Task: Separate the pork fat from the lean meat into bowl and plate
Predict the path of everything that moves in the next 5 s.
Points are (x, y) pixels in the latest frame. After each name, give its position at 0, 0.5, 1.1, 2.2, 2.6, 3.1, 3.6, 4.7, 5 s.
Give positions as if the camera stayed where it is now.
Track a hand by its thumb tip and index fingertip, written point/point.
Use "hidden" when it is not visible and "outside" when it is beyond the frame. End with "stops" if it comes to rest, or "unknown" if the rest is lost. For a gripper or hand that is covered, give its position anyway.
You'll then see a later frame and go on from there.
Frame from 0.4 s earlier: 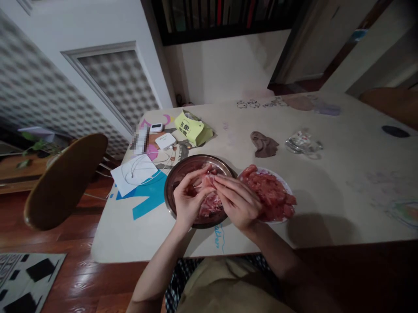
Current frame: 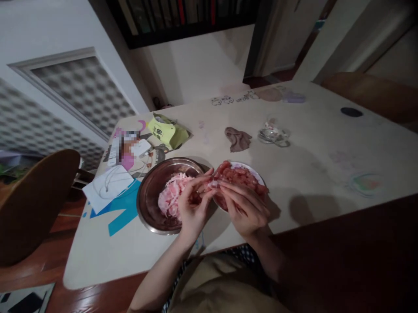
chunk of raw pork: (208, 185) (242, 185) (244, 184) (247, 190) (242, 186) (245, 191) (247, 193) (240, 190) (238, 188)
left hand: (216, 191)/(211, 178) (250, 192)/(242, 177) (248, 189)/(243, 176) (246, 192)/(253, 183) (241, 189)/(246, 175) (241, 195)/(251, 182) (244, 196)/(252, 185) (241, 192)/(242, 186) (242, 191)/(239, 184)
right hand: (225, 192)/(220, 187) (256, 191)/(256, 185) (260, 186)/(259, 178) (257, 188)/(253, 184) (251, 185)/(247, 180) (251, 192)/(249, 187) (257, 186)/(254, 187) (265, 187)/(263, 184) (254, 191)/(254, 184)

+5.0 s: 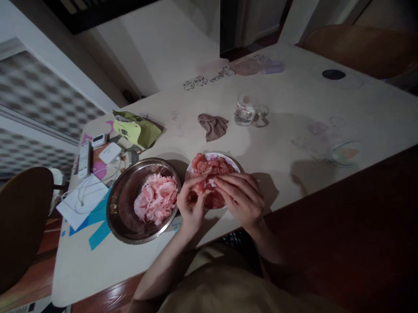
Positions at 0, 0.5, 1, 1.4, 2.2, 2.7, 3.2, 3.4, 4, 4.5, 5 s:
chunk of raw pork: (202, 186) (204, 191) (201, 186) (203, 187) (207, 194) (205, 191) (203, 194) (201, 193) (171, 190) (116, 208) (116, 209)
small bit of white pork fat: hidden hidden hidden hidden (225, 177) (224, 175) (231, 169) (231, 166) (204, 169) (147, 200) hidden
left hand: (208, 187)/(204, 180) (209, 191)/(209, 186) (207, 186)/(204, 180) (211, 190)/(207, 180) (218, 192)/(215, 179) (219, 189)/(215, 178) (217, 191)/(212, 182) (214, 192)/(208, 181) (181, 193)/(171, 173) (117, 205)/(110, 193) (119, 206)/(116, 192)
right hand: (219, 186)/(214, 180) (231, 182)/(221, 184) (220, 184)/(210, 175) (225, 182)/(218, 179) (232, 176)/(224, 175) (230, 175)/(224, 172) (235, 168)/(230, 167) (233, 165)/(229, 164) (206, 171)/(205, 168) (147, 196)/(144, 198) (140, 197)/(119, 198)

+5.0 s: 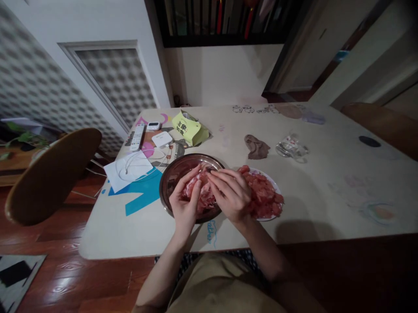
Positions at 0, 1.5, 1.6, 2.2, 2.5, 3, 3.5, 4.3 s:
chunk of raw pork: (195, 183) (201, 187) (201, 187) (202, 189) (201, 189) (201, 184) (203, 176) (196, 174)
left hand: (201, 181)/(199, 169) (204, 183)/(203, 173) (205, 184)/(204, 173) (206, 190)/(204, 184) (204, 191)/(197, 186) (203, 184)/(200, 175) (213, 173)/(213, 168) (209, 174)/(210, 169)
right hand: (212, 181)/(206, 174) (216, 181)/(214, 178) (216, 181)/(213, 178) (221, 185)/(219, 184) (222, 186)/(220, 183) (219, 186)/(217, 185) (228, 184)/(226, 181) (219, 180)/(214, 177)

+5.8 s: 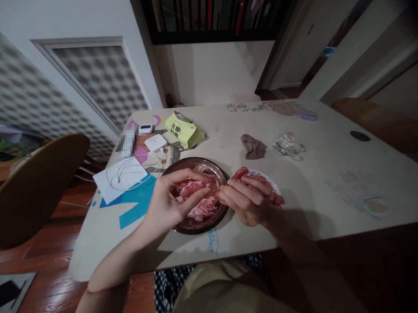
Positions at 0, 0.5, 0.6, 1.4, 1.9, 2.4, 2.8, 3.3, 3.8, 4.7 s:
chunk of raw pork: (197, 189) (198, 185) (198, 185) (207, 185) (207, 184) (209, 188) (207, 188) (209, 189) (205, 185) (217, 194)
left hand: (213, 191)/(212, 183) (212, 187)/(210, 180) (212, 187)/(210, 179) (219, 190)/(213, 174) (216, 186)/(217, 176) (216, 190)/(218, 184) (214, 189)/(218, 184) (214, 191)/(219, 191) (210, 185)/(215, 181) (214, 201)/(215, 201)

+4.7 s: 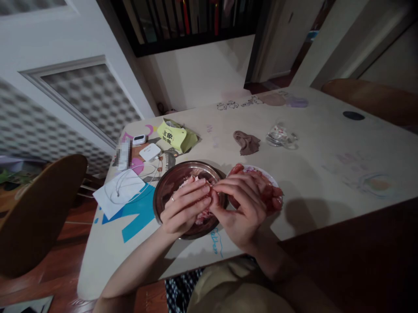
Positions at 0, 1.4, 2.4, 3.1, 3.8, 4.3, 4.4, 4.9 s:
chunk of raw pork: (206, 197) (196, 202) (185, 181) (187, 172) (182, 170) (188, 174) (190, 174) (185, 171)
left hand: (205, 204)/(206, 204) (206, 201)/(196, 198) (192, 177)/(187, 170) (190, 170)/(189, 162) (183, 167)/(181, 159) (196, 175)/(191, 161) (199, 177)/(192, 161) (195, 172)/(192, 163)
right hand: (216, 188)/(212, 191) (216, 198)/(216, 200) (213, 193)/(212, 197) (211, 180)/(206, 180) (205, 185)/(205, 189) (218, 184)/(203, 181) (216, 184)/(203, 182) (211, 189)/(202, 190)

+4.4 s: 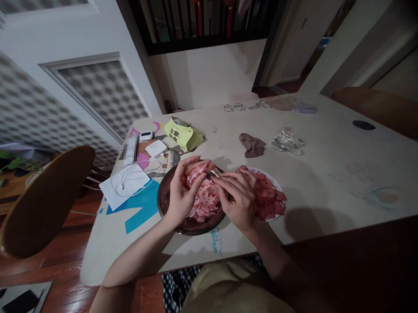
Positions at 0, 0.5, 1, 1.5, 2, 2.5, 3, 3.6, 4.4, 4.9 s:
chunk of raw pork: (197, 171) (192, 168) (183, 168) (191, 170) (202, 176) (199, 184) (194, 183) (195, 183) (195, 185) (199, 184)
small piece of lean pork: hidden (203, 189) (202, 189) (209, 191) (258, 183) hidden hidden hidden hidden hidden
left hand: (206, 174)/(199, 159) (202, 170)/(199, 160) (194, 168)/(194, 158) (198, 173)/(201, 162) (212, 180)/(209, 170) (205, 188)/(198, 173) (201, 186)/(198, 180) (201, 185)/(199, 180) (197, 188)/(203, 182) (191, 191)/(201, 188)
right hand: (222, 183)/(209, 179) (215, 187)/(207, 188) (203, 188)/(201, 185) (207, 190)/(204, 187) (255, 179)/(253, 174) (208, 185)/(202, 175) (205, 184)/(199, 177) (207, 182)/(199, 174) (208, 187)/(198, 181) (209, 191)/(198, 186)

